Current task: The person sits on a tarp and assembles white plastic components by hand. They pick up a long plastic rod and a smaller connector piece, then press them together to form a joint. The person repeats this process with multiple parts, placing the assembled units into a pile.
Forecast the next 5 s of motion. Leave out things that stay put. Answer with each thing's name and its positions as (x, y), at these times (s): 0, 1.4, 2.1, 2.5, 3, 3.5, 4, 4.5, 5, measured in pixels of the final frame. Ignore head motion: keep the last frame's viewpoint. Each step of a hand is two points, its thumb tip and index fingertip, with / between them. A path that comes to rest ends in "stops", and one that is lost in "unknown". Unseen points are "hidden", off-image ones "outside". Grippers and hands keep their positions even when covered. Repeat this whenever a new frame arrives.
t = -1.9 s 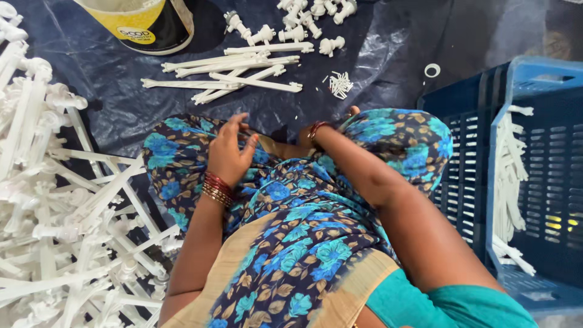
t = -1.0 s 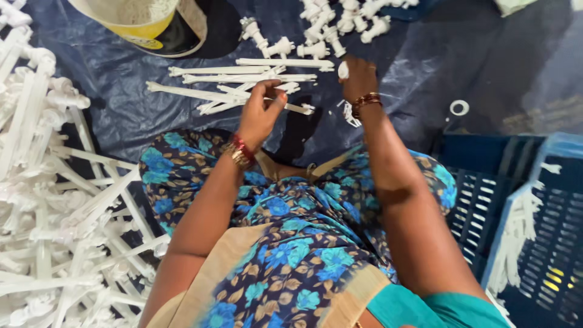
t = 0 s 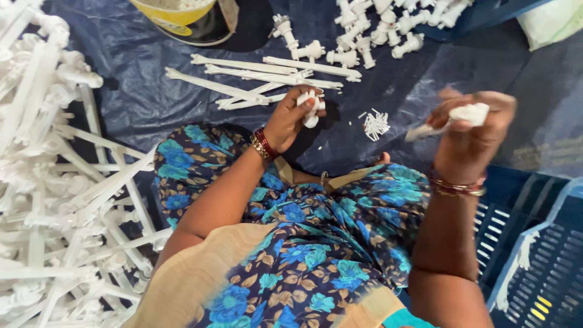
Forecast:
long white plastic rod: (446, 122) (377, 138) (393, 136) (370, 87) (380, 85) (385, 77) (372, 74) (380, 83) (379, 83)
white plastic connector: (310, 107) (331, 119) (335, 123) (320, 114) (317, 122) (313, 120) (304, 121) stops
left hand: (311, 100)/(317, 93) (334, 131)/(332, 119) (333, 136)/(332, 124) (306, 105)/(308, 111) (309, 109)/(313, 110) (315, 111)/(318, 114) (311, 109)/(315, 113) (314, 115)/(316, 115) (316, 117)/(317, 119)
right hand: (454, 116)/(466, 93) (341, 133)/(341, 118) (340, 133)/(341, 124) (431, 103)/(436, 98) (371, 122)/(371, 118) (334, 118)/(334, 113) (328, 121)/(331, 118) (323, 124)/(325, 123) (327, 125)/(325, 128)

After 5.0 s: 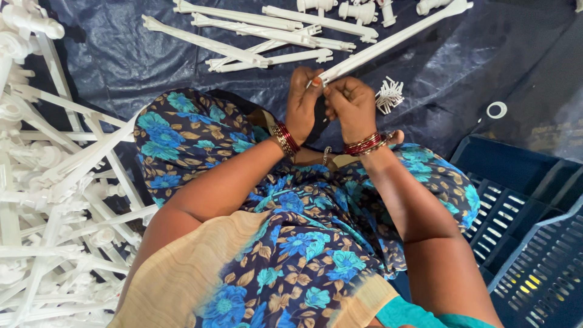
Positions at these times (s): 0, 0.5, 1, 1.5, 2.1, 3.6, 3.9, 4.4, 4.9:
long white plastic rod: (395, 41) (398, 48) (380, 106) (374, 109) (360, 48) (97, 119) stops
white plastic connector: (318, 89) (321, 88) (324, 87) (320, 88) (299, 39) hidden hidden hidden hidden
long white plastic rod: (254, 31) (254, 31) (254, 31) (254, 31) (254, 31) (359, 30) (415, 19) (450, 42) (410, 120)
white plastic connector: (316, 4) (316, 4) (316, 4) (316, 4) (316, 4) (325, 97) (311, 81) stops
left hand: (317, 81)/(318, 82) (321, 80)/(322, 76) (321, 79)/(322, 76) (339, 92)/(324, 79) (258, 36)/(252, 29) (328, 81)/(337, 77) (323, 88)/(318, 62) (330, 89)/(327, 64) (331, 91)/(327, 68)
right hand: (329, 90)/(327, 93) (326, 87)/(325, 90) (318, 105)/(331, 77) (330, 96)/(331, 84) (386, 64)/(399, 58) (335, 96)/(336, 82) (401, 83)/(428, 46) (414, 76)/(411, 62) (391, 109)/(377, 75)

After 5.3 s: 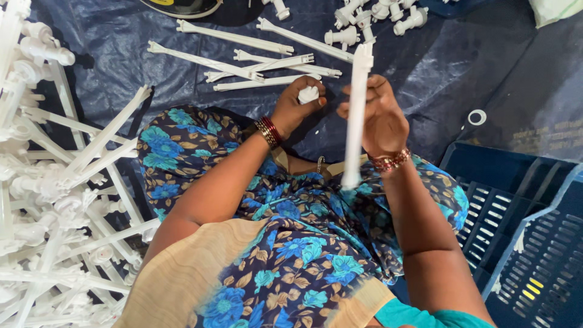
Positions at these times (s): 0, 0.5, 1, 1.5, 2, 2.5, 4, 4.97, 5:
long white plastic rod: (356, 114) (369, 113) (371, 112) (366, 113) (368, 111) (374, 108) (371, 55) (370, 66) (371, 66)
tiny white plastic pin: hidden hidden hidden hidden hidden hidden (331, 88) (314, 93) (314, 93)
left hand: (325, 101)/(322, 88) (329, 103)/(327, 87) (330, 102)/(324, 90) (329, 101)/(323, 89) (329, 101)/(324, 88) (332, 103)/(323, 90) (301, 82)/(305, 84) (309, 88)/(308, 86) (309, 89)/(308, 85)
right hand: (379, 95)/(369, 81) (336, 107)/(338, 91) (338, 108)/(338, 94) (337, 107)/(336, 91) (337, 107)/(334, 92) (337, 107)/(335, 93) (332, 95)/(335, 85) (318, 98)/(318, 102) (318, 97)/(319, 102)

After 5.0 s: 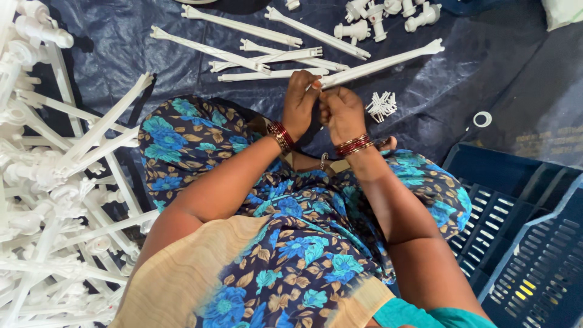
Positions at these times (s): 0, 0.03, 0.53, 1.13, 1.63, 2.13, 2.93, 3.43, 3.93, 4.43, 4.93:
long white plastic rod: (381, 64) (382, 64) (387, 62) (370, 117) (363, 124) (378, 108) (385, 113) (389, 115) (386, 46) hidden hidden
white plastic connector: hidden hidden hidden (314, 90) (314, 94) (323, 98) (322, 102) (323, 101) (319, 17) hidden hidden
long white plastic rod: (318, 35) (318, 35) (318, 35) (318, 35) (318, 35) (318, 35) (318, 35) (318, 35) (318, 35) (318, 35) (362, 39)
white plastic connector: (352, 31) (352, 31) (352, 31) (352, 31) (352, 31) (352, 31) (352, 31) (352, 31) (353, 26) (354, 22) (318, 75)
left hand: (317, 84)/(316, 81) (317, 85)/(316, 81) (317, 83)/(317, 79) (318, 86)/(317, 86) (331, 89)/(316, 87) (323, 112)/(324, 86) (324, 112)/(328, 90) (324, 108)/(326, 92) (271, 52)/(261, 43) (283, 65)/(278, 65) (302, 67)/(321, 79)
right hand: (325, 94)/(325, 98) (325, 93)/(326, 99) (323, 91)/(323, 92) (316, 105)/(326, 88) (321, 102)/(324, 93) (330, 111)/(332, 95) (333, 113)/(336, 94) (331, 110)/(338, 101) (404, 72)/(409, 65) (339, 52)/(331, 31) (350, 91)/(346, 66)

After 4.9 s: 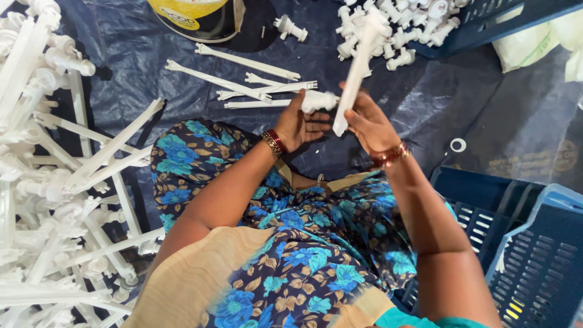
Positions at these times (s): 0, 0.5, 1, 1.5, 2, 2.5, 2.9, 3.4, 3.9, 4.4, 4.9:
long white plastic rod: (358, 71) (402, 101) (393, 108) (378, 140) (371, 141) (375, 136) (379, 133) (356, 83) (366, 81) (373, 79) (377, 87)
white plastic connector: (319, 101) (312, 111) (306, 122) (317, 117) (321, 120) (322, 120) (324, 123) (304, 107) (305, 118) (307, 121) (309, 125)
tiny white plastic pin: hidden hidden hidden hidden hidden hidden hidden hidden hidden (333, 118) (318, 116)
left hand: (305, 94)/(321, 106) (316, 109)/(312, 100) (318, 105)/(318, 110) (330, 126)/(328, 112) (330, 125)/(333, 111) (330, 125)/(329, 114) (329, 126)/(330, 116) (301, 100)/(302, 103) (300, 101)/(304, 102) (303, 102)/(307, 105) (307, 107)/(311, 108)
right hand: (348, 113)/(344, 93) (405, 115)/(400, 96) (380, 114)/(390, 95) (345, 128)/(344, 112) (340, 126)/(338, 113) (342, 128)/(339, 112) (342, 127)/(339, 115) (396, 107)/(398, 103) (365, 124)/(368, 123) (334, 121)/(331, 113) (318, 118)/(323, 115)

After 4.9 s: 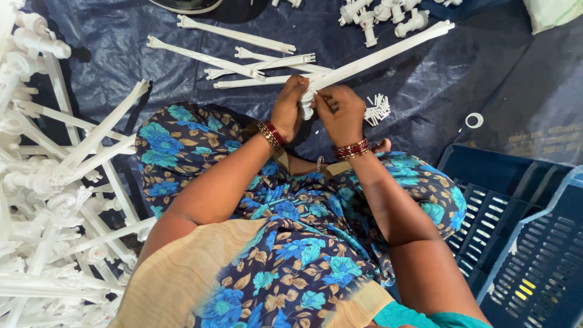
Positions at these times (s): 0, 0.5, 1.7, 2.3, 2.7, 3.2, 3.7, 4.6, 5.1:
long white plastic rod: (383, 56) (382, 59) (377, 67) (369, 119) (368, 122) (375, 115) (382, 117) (360, 76) hidden
white plastic connector: (307, 103) (308, 102) hidden (311, 94) (313, 98) (318, 100) (320, 107) (304, 69) hidden
left hand: (304, 82)/(309, 84) (307, 86)/(310, 88) (313, 87)/(312, 88) (316, 94)/(316, 91) (328, 106)/(317, 93) (320, 112)/(320, 94) (322, 118)/(325, 95) (289, 67)/(281, 55) (288, 74)/(287, 74)
right hand: (316, 95)/(321, 92) (317, 97)/(317, 98) (317, 99)/(317, 98) (314, 112)/(322, 94) (323, 107)/(325, 96) (325, 113)/(327, 96) (328, 118)/(334, 100) (377, 86)/(389, 79) (343, 50)/(347, 29)

